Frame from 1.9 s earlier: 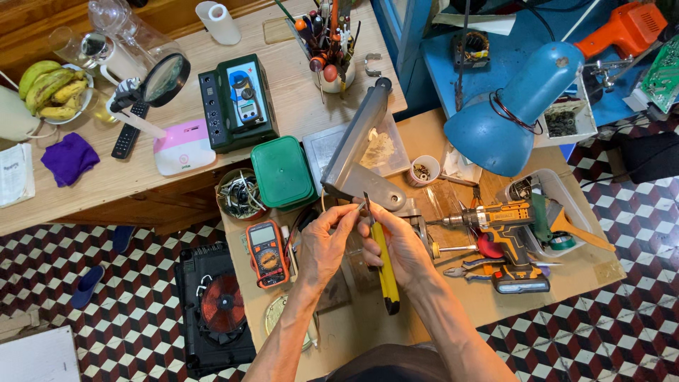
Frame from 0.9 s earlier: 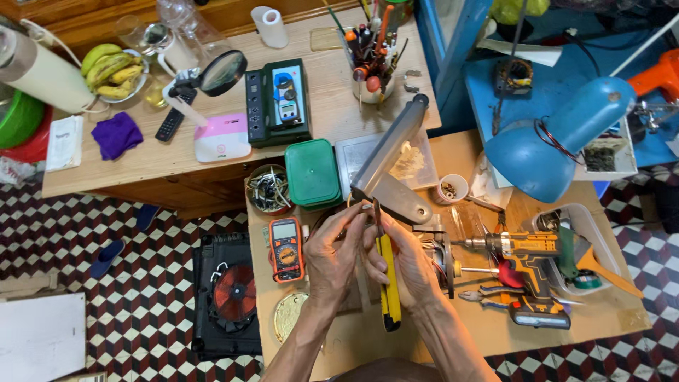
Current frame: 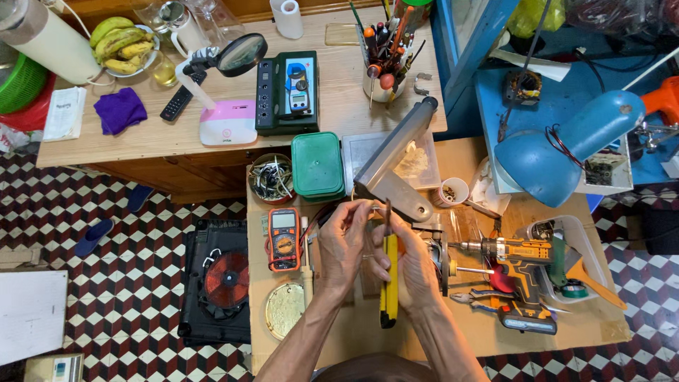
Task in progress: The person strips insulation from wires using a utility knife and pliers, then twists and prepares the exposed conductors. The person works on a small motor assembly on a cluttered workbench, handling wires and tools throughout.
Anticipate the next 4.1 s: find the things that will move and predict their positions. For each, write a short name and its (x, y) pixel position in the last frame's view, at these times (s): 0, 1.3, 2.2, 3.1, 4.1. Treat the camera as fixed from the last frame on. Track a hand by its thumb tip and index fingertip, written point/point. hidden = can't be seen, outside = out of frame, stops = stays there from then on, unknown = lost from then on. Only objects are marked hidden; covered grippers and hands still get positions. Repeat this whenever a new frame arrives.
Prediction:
yellow utility knife: (389, 271) (409, 237) (398, 235) (403, 246) (414, 253)
beige power cable: (354, 196) (369, 196) (368, 193) (359, 206) (362, 207)
small white connector piece: hidden hidden hidden (328, 257) (339, 244)
left hand: (364, 208)/(369, 204) (376, 200)/(380, 200) (370, 201)/(377, 203) (325, 239)/(322, 235) (340, 250)/(334, 242)
right hand: (400, 218)/(378, 210) (388, 202)/(383, 215) (382, 204)/(376, 220) (391, 206)/(380, 221) (407, 213)/(404, 228)

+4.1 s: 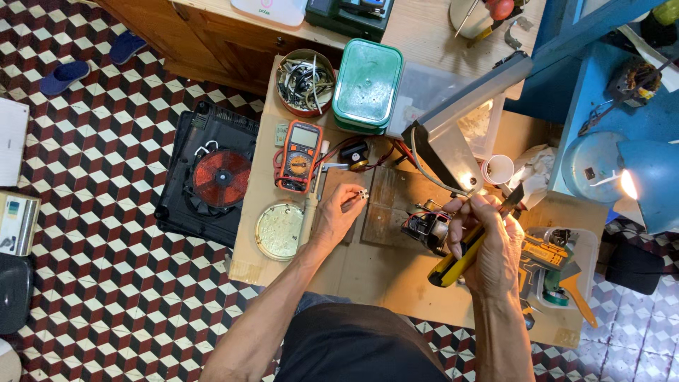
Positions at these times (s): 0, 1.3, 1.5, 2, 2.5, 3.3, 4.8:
yellow utility knife: (472, 244) (469, 240) (465, 238) (453, 229) (442, 227) (461, 227) (487, 189)
beige power cable: (426, 172) (427, 161) (432, 160) (433, 157) (434, 159) (443, 154) (477, 144)
left hand: (364, 201)/(358, 190) (450, 197)/(446, 177) (441, 184)/(446, 179) (441, 176)/(441, 175) (433, 166)/(433, 175) (454, 173)/(461, 161) (476, 150)/(477, 151)
right hand: (481, 199)/(471, 213) (467, 191)/(450, 200) (460, 190)/(439, 203) (449, 184)/(433, 198) (452, 184)/(437, 201) (490, 178)/(473, 190) (487, 176)/(496, 147)

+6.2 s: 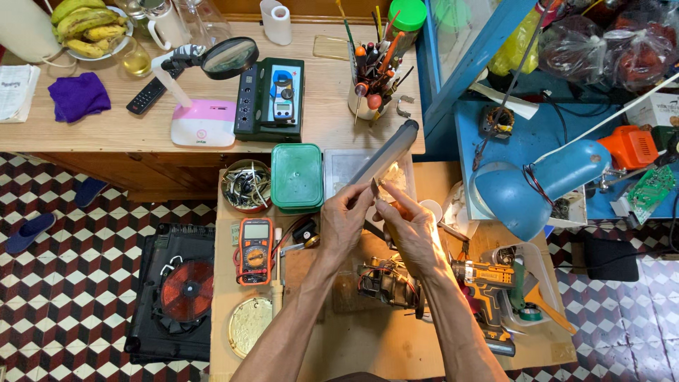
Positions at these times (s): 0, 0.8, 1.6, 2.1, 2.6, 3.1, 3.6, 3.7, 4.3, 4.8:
yellow utility knife: (388, 218) (391, 210) (411, 260) (414, 228) (411, 229) (417, 254) (418, 256) (416, 250) (407, 255) (390, 280)
beige power cable: (370, 185) (376, 186) (368, 185) (384, 198) (385, 204) (390, 213) (387, 224) (386, 226) (348, 214) (349, 229)
left hand: (372, 190)/(372, 185) (372, 193)/(375, 184) (362, 193)/(368, 185) (375, 206)/(380, 198) (378, 209)/(380, 201) (381, 218)/(385, 208) (379, 228)/(383, 220) (379, 230)/(382, 224) (380, 234)/(376, 231) (331, 215)/(341, 221)
right hand: (380, 205)/(382, 184) (382, 192)/(384, 177) (409, 209)/(399, 205) (393, 193)/(392, 201) (392, 207)/(389, 213) (411, 208)/(400, 221) (394, 229)/(387, 242) (391, 232)/(385, 238) (383, 239)/(381, 248) (379, 252)/(371, 258)

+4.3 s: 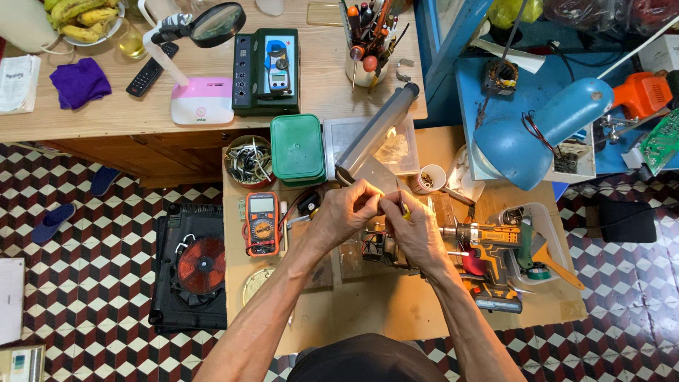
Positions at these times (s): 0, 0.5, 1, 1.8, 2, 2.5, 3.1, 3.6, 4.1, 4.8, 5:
yellow utility knife: (406, 218) (390, 242) (393, 269) (375, 258) (373, 257) (373, 257) (382, 282) (371, 259) (377, 268) (384, 281) (384, 280)
beige power cable: (345, 180) (347, 195) (348, 196) (345, 208) stops
left hand: (377, 198)/(374, 196) (327, 182)/(338, 188) (366, 225)/(372, 228) (353, 246)/(355, 236) (354, 246)/(355, 237) (352, 242)/(355, 238) (350, 241)/(354, 237) (349, 243)/(351, 238) (348, 242)/(351, 238) stops
right hand: (382, 203)/(380, 212) (378, 215)/(371, 223) (375, 232)/(368, 244) (367, 266)/(369, 229) (363, 262)/(362, 228) (364, 255)/(359, 233) (375, 244)/(359, 230) (366, 255)/(358, 234) (361, 252)/(356, 233) (374, 242)/(356, 232) (375, 240)/(355, 233)

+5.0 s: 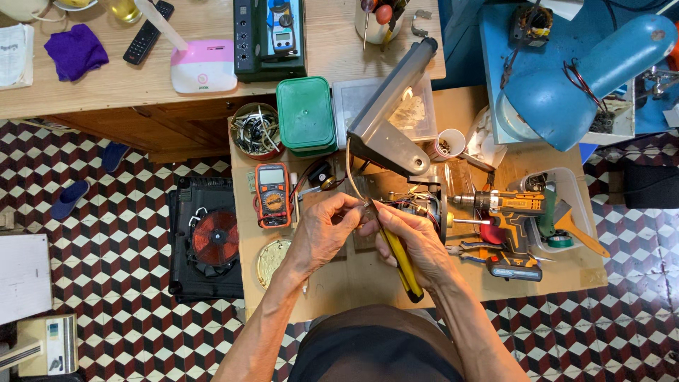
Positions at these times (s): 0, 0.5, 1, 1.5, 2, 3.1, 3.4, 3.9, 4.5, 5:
yellow utility knife: (398, 255) (398, 252) (397, 253) (397, 255) (399, 251) (410, 247) (442, 223) (442, 199) (440, 188) (434, 188)
beige power cable: (351, 177) (351, 177) (349, 177) (351, 177) (356, 178) (364, 169) (412, 166) (432, 153) (424, 145) (423, 146)
left hand: (359, 211)/(363, 207) (357, 210)/(364, 207) (357, 210)/(364, 208) (357, 209)/(363, 211) (360, 207)/(363, 211) (371, 192)/(371, 187) (407, 171)/(415, 160) (428, 155)/(431, 144) (419, 148)/(416, 148) (418, 145)/(418, 148)
right hand: (388, 213)/(367, 206) (384, 217)/(370, 201) (384, 220)/(369, 202) (388, 214)/(367, 203) (390, 214)/(368, 204) (409, 207)/(387, 193) (443, 178)/(421, 173) (442, 158)/(428, 164) (436, 148)/(425, 156) (435, 149)/(424, 160)

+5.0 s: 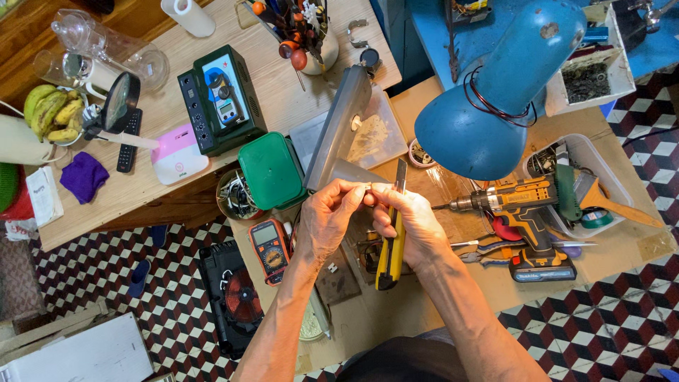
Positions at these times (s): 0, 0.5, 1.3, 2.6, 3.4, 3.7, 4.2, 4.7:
yellow utility knife: (392, 231) (389, 235) (388, 234) (387, 309) (383, 269) (400, 306) (401, 305) (394, 302)
beige power cable: (367, 188) (372, 186) (371, 188) (321, 227) (329, 227) stops
left hand: (359, 191)/(365, 189) (367, 185)/(370, 188) (364, 186)/(370, 191) (354, 245)/(361, 242) (355, 252)/(355, 248) (354, 248)/(353, 245) stops
right hand: (381, 188)/(373, 202) (384, 185)/(376, 194) (386, 187)/(377, 194) (372, 258)/(367, 267) (373, 272)/(370, 237) (379, 261)/(368, 238) (379, 261)/(370, 238) (373, 257)/(366, 233)

